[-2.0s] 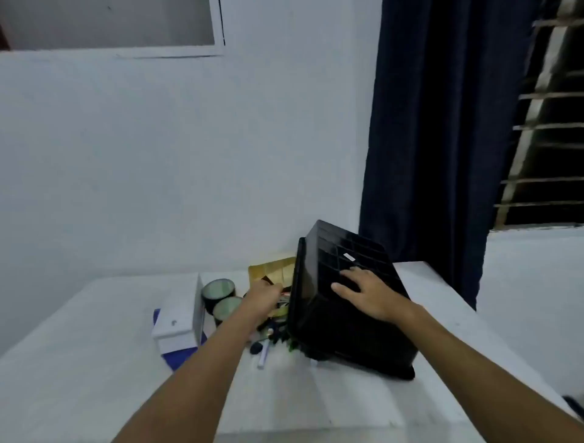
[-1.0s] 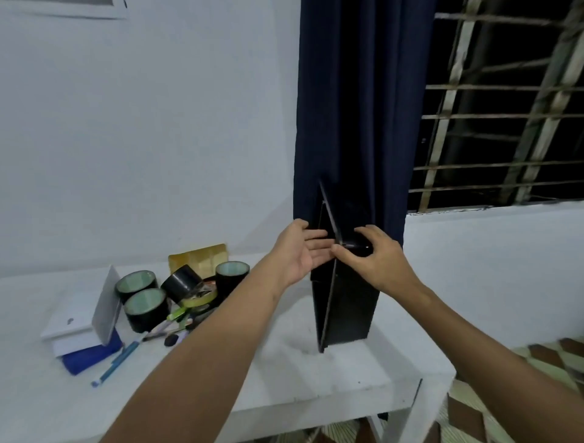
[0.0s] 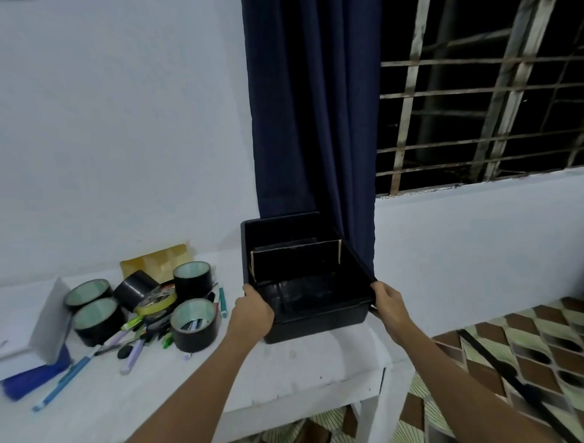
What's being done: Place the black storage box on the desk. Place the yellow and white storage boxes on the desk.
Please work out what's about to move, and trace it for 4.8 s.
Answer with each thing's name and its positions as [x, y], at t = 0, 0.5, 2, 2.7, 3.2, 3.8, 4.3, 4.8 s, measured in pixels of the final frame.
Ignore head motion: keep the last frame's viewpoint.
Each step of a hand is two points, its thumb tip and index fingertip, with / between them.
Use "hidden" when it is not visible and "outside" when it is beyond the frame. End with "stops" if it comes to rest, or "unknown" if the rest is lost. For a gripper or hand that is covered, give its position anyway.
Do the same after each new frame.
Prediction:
black storage box: [306, 277] [300, 266] [237, 228] stops
yellow desk organizer: [157, 261] [157, 261] [180, 237] [198, 235] stops
white desk organizer: [29, 329] [29, 329] [29, 329] [29, 329] [29, 329] [29, 329] [24, 334] [10, 294]
left hand: [260, 304]/[247, 289] [255, 291]/[237, 274] [160, 213]/[161, 211] [183, 235]/[182, 229] [188, 238]/[187, 233] [146, 230]/[146, 227] outside outside
right hand: [373, 288]/[369, 296] [360, 270]/[355, 279] [199, 227]/[197, 230] [215, 237]/[217, 242] [212, 233]/[217, 244] [174, 226]/[178, 219] [23, 338]/[25, 296] [13, 287]/[26, 250]

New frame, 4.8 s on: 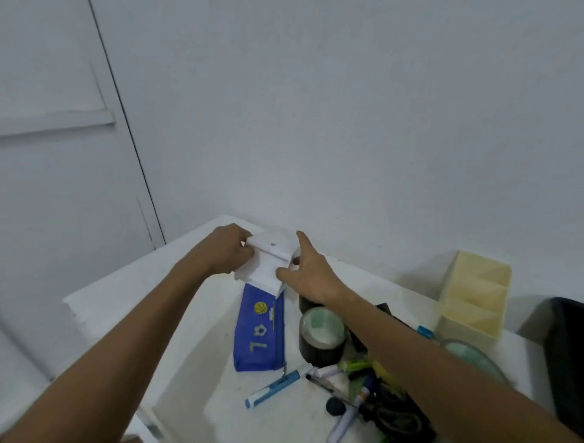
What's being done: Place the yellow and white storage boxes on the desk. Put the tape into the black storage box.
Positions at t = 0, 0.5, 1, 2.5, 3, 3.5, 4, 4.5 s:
white desk organizer: [268, 260] [389, 211] [385, 239] [381, 240] stops
black tape roll: [308, 303] [308, 303] [308, 303] [326, 290] [499, 269] outside outside outside
black tape roll: [372, 324] [372, 324] [372, 324] [378, 308] [562, 300] outside outside outside
left hand: [245, 250]/[251, 258] [371, 179]/[366, 194] [379, 203]/[377, 213] [334, 285]/[324, 283] [492, 262]/[480, 269] outside outside outside
right hand: [278, 269]/[298, 229] [384, 211]/[395, 199] [387, 241]/[398, 223] [387, 311]/[385, 302] [580, 318]/[579, 301] outside outside outside

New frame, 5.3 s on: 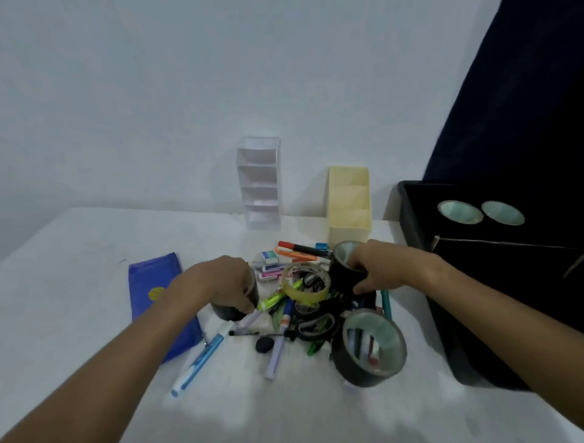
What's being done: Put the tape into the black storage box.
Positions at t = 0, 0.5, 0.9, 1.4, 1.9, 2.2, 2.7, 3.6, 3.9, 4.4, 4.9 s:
black tape roll: [237, 295] [307, 212] [452, 176] [459, 212] [458, 225] [455, 225] [457, 236] [446, 234] stops
black tape roll: [349, 266] [387, 207] [494, 191] [509, 214] [512, 223] [500, 228] [491, 234] [495, 236] stops
black tape roll: [369, 347] [369, 347] [369, 347] [369, 347] [369, 347] [369, 347] [369, 347] [369, 347] [362, 346] [396, 274] [528, 190]
yellowish clear tape roll: [306, 283] [306, 283] [306, 283] [306, 283] [306, 283] [306, 283] [306, 283] [306, 283] [308, 282] [359, 231] [475, 214]
left hand: [252, 309]/[239, 293] [304, 209]/[302, 201] [443, 173]/[446, 166] [448, 210]/[456, 207] [446, 226]/[454, 219] [439, 229]/[443, 225] [434, 230]/[449, 244] [327, 255]/[326, 245] [300, 269]/[297, 265] [343, 211]/[343, 214] [446, 191]/[454, 196]
right hand: [353, 290]/[355, 275] [401, 219]/[395, 208] [523, 208]/[501, 192] [538, 227]/[515, 216] [542, 236]/[526, 238] [535, 240]/[507, 244] [494, 238]/[505, 250] [383, 276]/[382, 274] [373, 321]/[375, 321] [421, 254]/[436, 264] [566, 188]/[564, 202]

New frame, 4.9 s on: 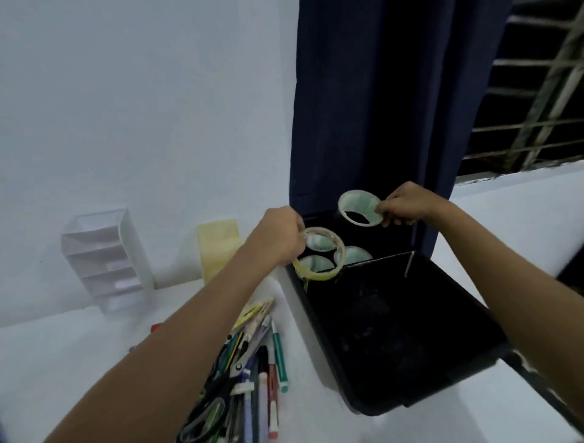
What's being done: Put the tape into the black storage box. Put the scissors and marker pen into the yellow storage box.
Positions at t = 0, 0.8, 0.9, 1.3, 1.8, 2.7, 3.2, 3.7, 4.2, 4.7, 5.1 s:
black tape roll: [360, 215] [341, 235] stops
yellowish clear tape roll: [318, 254] [340, 318] [340, 318] [343, 328] [331, 330] stops
large black scissors: [219, 395] hidden hidden hidden hidden [213, 405] [221, 309] [233, 173] [222, 206] [218, 219] [218, 223]
small black scissors: [199, 360] [199, 360] [199, 360] [199, 360] [200, 357] [202, 350] [191, 308] [183, 193] [200, 215] [205, 229] [200, 233]
left hand: [295, 235]/[304, 237] [324, 286]/[330, 293] [327, 287]/[329, 294] [329, 304]/[329, 306] [308, 270]/[309, 269] [205, 354]/[192, 349] [184, 303]/[178, 310] [181, 182]/[172, 187] [192, 208]/[191, 214] [200, 224]/[201, 231] [177, 238]/[180, 237]
right hand: [378, 211]/[381, 222] [352, 224]/[359, 237] [352, 225]/[357, 236] [352, 225]/[357, 235] [328, 222]/[337, 228] [228, 430]/[194, 387] [218, 332]/[199, 319] [224, 180]/[226, 176] [217, 212]/[226, 214] [216, 228]/[221, 228] [207, 225]/[214, 202]

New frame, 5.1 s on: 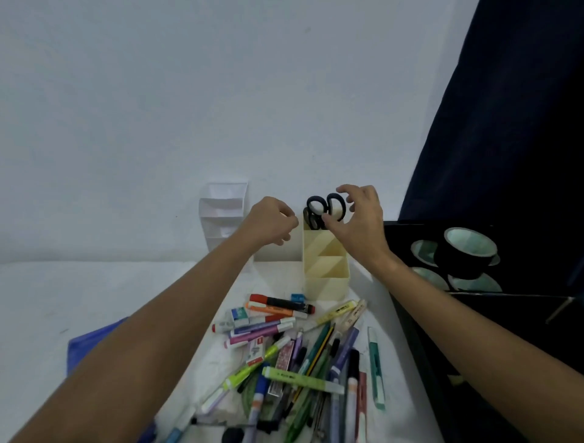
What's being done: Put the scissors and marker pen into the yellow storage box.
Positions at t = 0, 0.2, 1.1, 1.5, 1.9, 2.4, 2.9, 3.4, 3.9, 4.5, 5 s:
black marker with red cap: [282, 303] [282, 303] [288, 301] [308, 282] [317, 282] [339, 220] [329, 242] [319, 249] stops
white marker with red cap: [246, 322] [246, 322] [246, 322] [252, 326] [228, 327] [297, 212] [312, 238] [310, 247] stops
white marker with black cap: [352, 396] [352, 396] [352, 396] [352, 396] [352, 396] [352, 396] [352, 396] [352, 396] [352, 396] [350, 409] [349, 416]
left hand: [292, 220]/[293, 220] [273, 259]/[274, 251] [236, 299]/[243, 294] [226, 336]/[222, 311] [205, 328]/[202, 317] [294, 196]/[291, 193] [312, 228]/[314, 222] [312, 247]/[311, 241] [289, 291]/[290, 277] [252, 421]/[236, 423] outside
right hand: [325, 214]/[336, 191] [303, 249]/[300, 244] [306, 305]/[306, 299] [320, 271]/[320, 261] [323, 264]/[324, 252] [347, 208]/[347, 197] [331, 238]/[326, 228] [320, 253]/[317, 248] [332, 312]/[325, 304] [348, 390]/[346, 381] outside/[336, 442]

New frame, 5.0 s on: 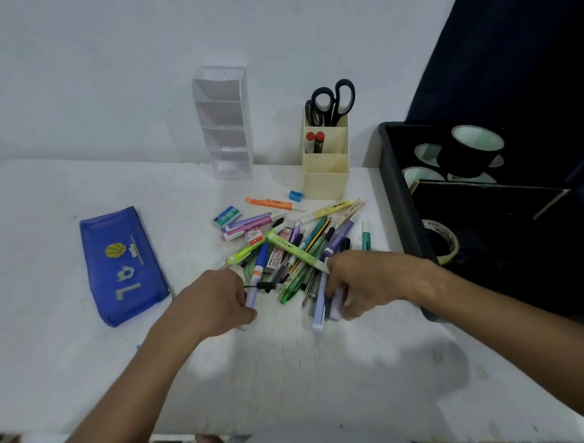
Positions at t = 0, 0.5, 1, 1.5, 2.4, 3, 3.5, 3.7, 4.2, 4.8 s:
white marker with blue cap: [255, 281] [251, 231] [332, 82] [338, 127] [328, 142] [328, 142] [328, 142] [328, 142] hidden hidden
white marker with black cap: [339, 288] [329, 227] [362, 89] [347, 126] [336, 143] [336, 143] [336, 143] [336, 143] hidden hidden
clear pen with black cap: [257, 286] [257, 286] [257, 286] [257, 286] [257, 286] [257, 286] [225, 277] [224, 268] [254, 126] [315, 135]
clear pen with black cap: hidden [277, 274] [277, 274] [277, 274] [277, 274] [277, 274] [272, 279] [268, 268] [300, 158] [324, 151]
left hand: [254, 311]/[240, 312] [252, 210]/[247, 218] [329, 55]/[328, 63] [344, 115]/[337, 123] [317, 154]/[322, 117] [222, 248]/[223, 245] [222, 301]/[220, 288] [215, 282]/[221, 277] [250, 127]/[252, 129] [318, 132]/[317, 135]
right hand: [340, 310]/[325, 300] [325, 233]/[323, 222] [368, 71]/[365, 74] [344, 123]/[343, 121] [339, 138]/[346, 123] [285, 252]/[275, 247] [268, 286]/[256, 279] [264, 273]/[256, 273] [297, 140]/[294, 132] [326, 145]/[323, 134]

